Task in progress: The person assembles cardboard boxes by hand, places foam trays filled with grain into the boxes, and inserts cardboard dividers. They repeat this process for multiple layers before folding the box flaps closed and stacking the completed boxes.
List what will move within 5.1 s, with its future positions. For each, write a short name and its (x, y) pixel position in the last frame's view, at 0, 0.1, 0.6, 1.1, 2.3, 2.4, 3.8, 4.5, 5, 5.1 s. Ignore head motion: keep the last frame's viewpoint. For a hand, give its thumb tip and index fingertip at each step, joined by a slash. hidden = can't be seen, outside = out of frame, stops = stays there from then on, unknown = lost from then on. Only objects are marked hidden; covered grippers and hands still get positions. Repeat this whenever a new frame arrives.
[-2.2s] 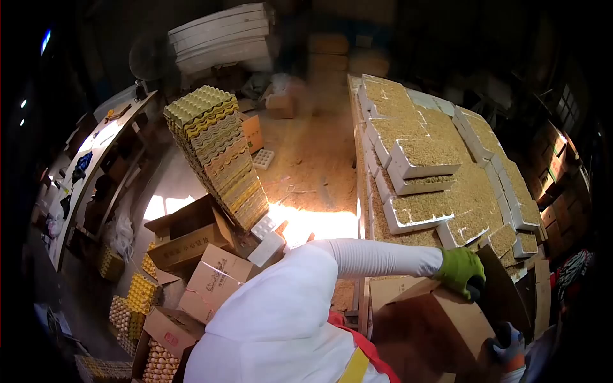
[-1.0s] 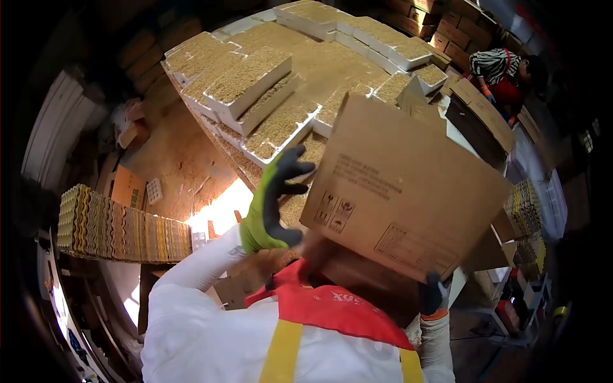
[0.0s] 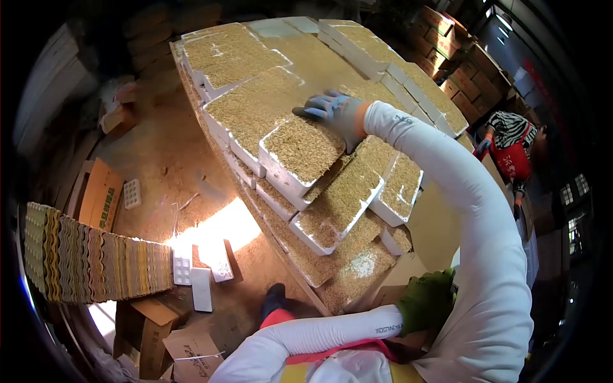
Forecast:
brown cardboard box: (412, 316) (413, 331) (434, 352) (439, 357) (458, 301) (458, 301) hidden (439, 345) stops
foam tray of grain: (305, 148) (309, 155) (481, 272) (463, 325) (463, 315) (463, 315) hidden hidden hidden hidden
foam tray of grain: (400, 187) (400, 187) (400, 187) (400, 187) (405, 181) (403, 182) (464, 355) (432, 345) (429, 340) (429, 340)
cardboard divider sheet: hidden hidden hidden hidden hidden hidden (506, 304) (506, 304) (446, 253) (452, 257)
left hand: (449, 288)/(446, 280) (451, 288)/(449, 276) (438, 298)/(448, 282) (463, 282)/(462, 281) (424, 193)/(410, 158) (420, 196)/(408, 161) outside/(515, 362) (428, 356)/(444, 345) (434, 244)/(434, 228) (440, 243)/(439, 234)
right hand: (351, 153)/(298, 106) (356, 163)/(312, 111) (486, 337)/(534, 261) (462, 369)/(500, 316) (469, 319)/(473, 296) (478, 327)/(485, 306) (477, 369)/(480, 358) (483, 367)/(488, 353) stops

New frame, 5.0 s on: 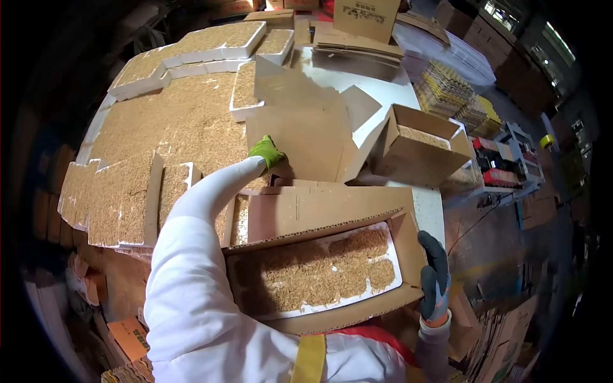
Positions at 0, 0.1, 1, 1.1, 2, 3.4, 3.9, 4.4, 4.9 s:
brown cardboard box: (321, 268) (321, 269) (360, 264) (360, 264) (360, 264) (305, 266) (302, 275) (297, 289) (311, 294)
cardboard divider sheet: (306, 148) (313, 148) (400, 156) (399, 161) (413, 144) hidden hidden hidden hidden
cardboard divider sheet: hidden hidden hidden hidden (396, 156) (298, 278) (269, 239) (282, 295) (303, 290)
left hand: (284, 156)/(273, 142) (284, 151)/(279, 143) (409, 151)/(419, 130) (408, 155)/(416, 139) (409, 150)/(416, 140) (223, 235)/(220, 219) (222, 238)/(221, 222) (225, 240)/(224, 226) (237, 308)/(230, 267)
right hand: (426, 273)/(422, 237) (430, 268)/(424, 233) (458, 118)/(460, 109) (459, 124)/(462, 117) (424, 155)/(415, 139) (368, 266)/(339, 232) (311, 233)/(307, 222) (334, 317)/(320, 309) (327, 312)/(308, 293)

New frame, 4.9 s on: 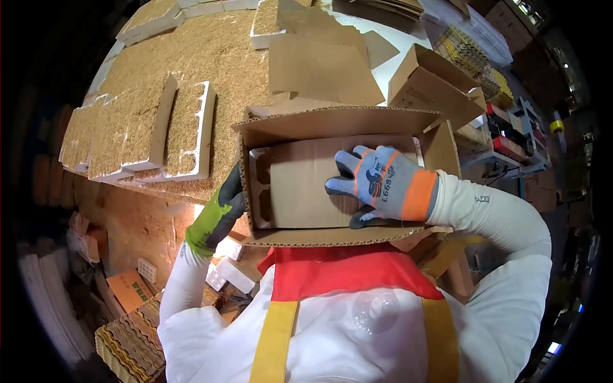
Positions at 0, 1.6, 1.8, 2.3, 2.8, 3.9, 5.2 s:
brown cardboard box: (345, 177) (441, 27) (439, 40) (454, 51) (467, 74) (461, 56) (461, 56)
brown cardboard box: (421, 127) (421, 127) (421, 127) (421, 127) (421, 127) (345, 152) (343, 145)
left hand: (254, 198)/(248, 160) (397, 48)/(397, 30) (397, 62)/(403, 43) (414, 50)/(415, 44) (434, 58)/(428, 56) (287, 229)/(266, 175) (304, 130)/(323, 100)
right hand: (356, 212)/(336, 185) (480, 41)/(471, 31) (482, 70)/(472, 65) (494, 108)/(488, 105) (484, 114)/(479, 106) (425, 200)/(438, 188) (450, 84)/(447, 36)

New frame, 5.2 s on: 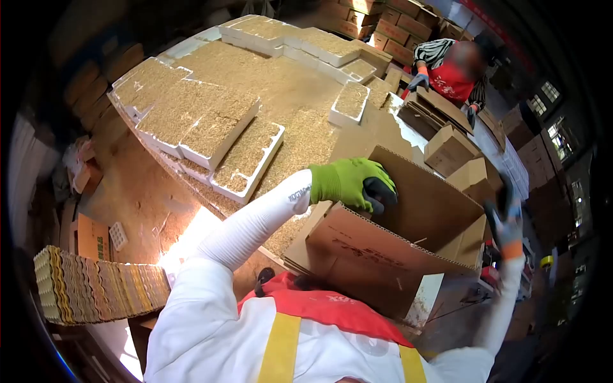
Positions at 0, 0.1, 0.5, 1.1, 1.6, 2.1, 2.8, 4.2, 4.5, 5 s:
brown cardboard box: (393, 235) (392, 233) (409, 227) (410, 216) (375, 247) (317, 219) (382, 227) (378, 229) (375, 239) (372, 235)
foam tray of grain: (220, 127) (220, 127) (220, 127) (220, 127) (220, 127) (217, 132) (391, 129) (375, 221) stops
left hand: (368, 214)/(388, 201) (373, 213)/(391, 199) (389, 203)/(402, 182) (395, 239)/(397, 194) (351, 198)/(345, 179) (342, 181)/(340, 171) (350, 187)/(354, 175) (342, 188)/(358, 170) (236, 167)/(222, 153) (241, 174)/(213, 186)
right hand: (465, 218)/(476, 186) (452, 257)/(462, 219) (460, 216)/(468, 188) (483, 251)/(454, 254) (455, 234)/(467, 224) (239, 92)/(250, 91) (468, 142)/(450, 145) (459, 232)/(459, 218) (457, 259)/(467, 228) (367, 241)/(352, 228)

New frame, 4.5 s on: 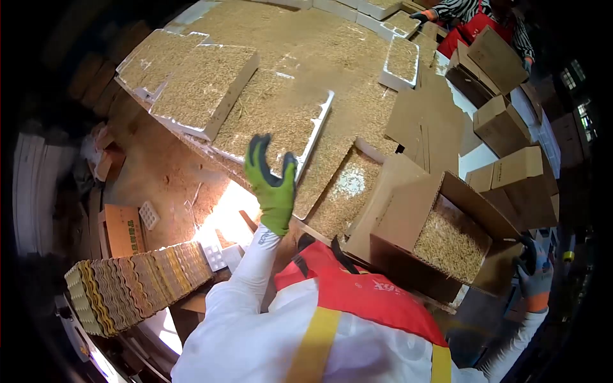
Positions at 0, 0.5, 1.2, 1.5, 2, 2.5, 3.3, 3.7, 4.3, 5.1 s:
brown cardboard box: (441, 235) (438, 229) (457, 233) (457, 233) (457, 233) (457, 233) (457, 233) (463, 240) (461, 238) (458, 236)
foam tray of grain: (297, 129) (297, 129) (488, 139) (510, 207) (461, 233) (445, 222) (482, 243) (482, 243) (482, 243) hidden
cardboard divider sheet: (426, 129) (426, 129) (432, 134) (434, 135) (437, 139) (507, 85) (486, 189) (469, 193) (473, 201) (456, 240)
left hand: (290, 159)/(269, 143) (288, 155)/(254, 169) (416, 108)/(428, 90) (456, 108)/(455, 107) (410, 116)/(403, 108) (472, 68)/(471, 56) (445, 167)/(462, 140) (449, 180)/(460, 149) (443, 174)/(456, 160) (414, 204)/(416, 186)
right hand: (514, 270)/(529, 242) (432, 235)/(418, 219) (554, 200)/(558, 166) (542, 271)/(554, 249) (501, 254)/(511, 241) (481, 249)/(493, 243) (515, 215)/(522, 199) (505, 224)/(509, 213) (507, 239)/(503, 220) (530, 272)/(536, 259)

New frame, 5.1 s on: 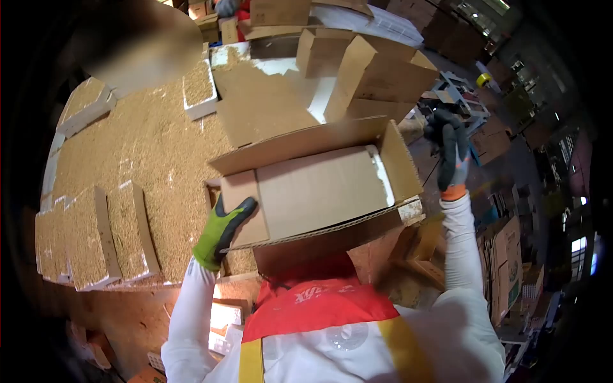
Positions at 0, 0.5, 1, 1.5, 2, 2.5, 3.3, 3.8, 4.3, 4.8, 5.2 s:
brown cardboard box: (316, 187) (349, 1) (388, 28) (405, 39) stops
brown cardboard box: hidden (332, 191) (332, 191) (332, 191) (319, 197) (335, 188) (353, 175) (356, 164) (351, 165) (326, 154) (313, 225)
left hand: (249, 204)/(245, 186) (312, 35)/(302, 28) (383, 30)/(377, 21) (366, 30)/(360, 43) (279, 248)/(240, 233) (237, 184)/(236, 156) (288, 190)/(290, 160) (305, 156)/(301, 126) (296, 155)/(282, 149) (299, 257)/(245, 190) (264, 203)/(232, 183)
right hand: (426, 141)/(421, 124) (423, 21)/(407, 11) (448, 62)/(441, 57) (444, 74)/(432, 67) (383, 200)/(394, 184) (386, 150)/(383, 123) (331, 113)/(316, 84) (380, 148)/(370, 129) (405, 116)/(400, 96) (401, 183)/(391, 166) (375, 90)/(377, 73)

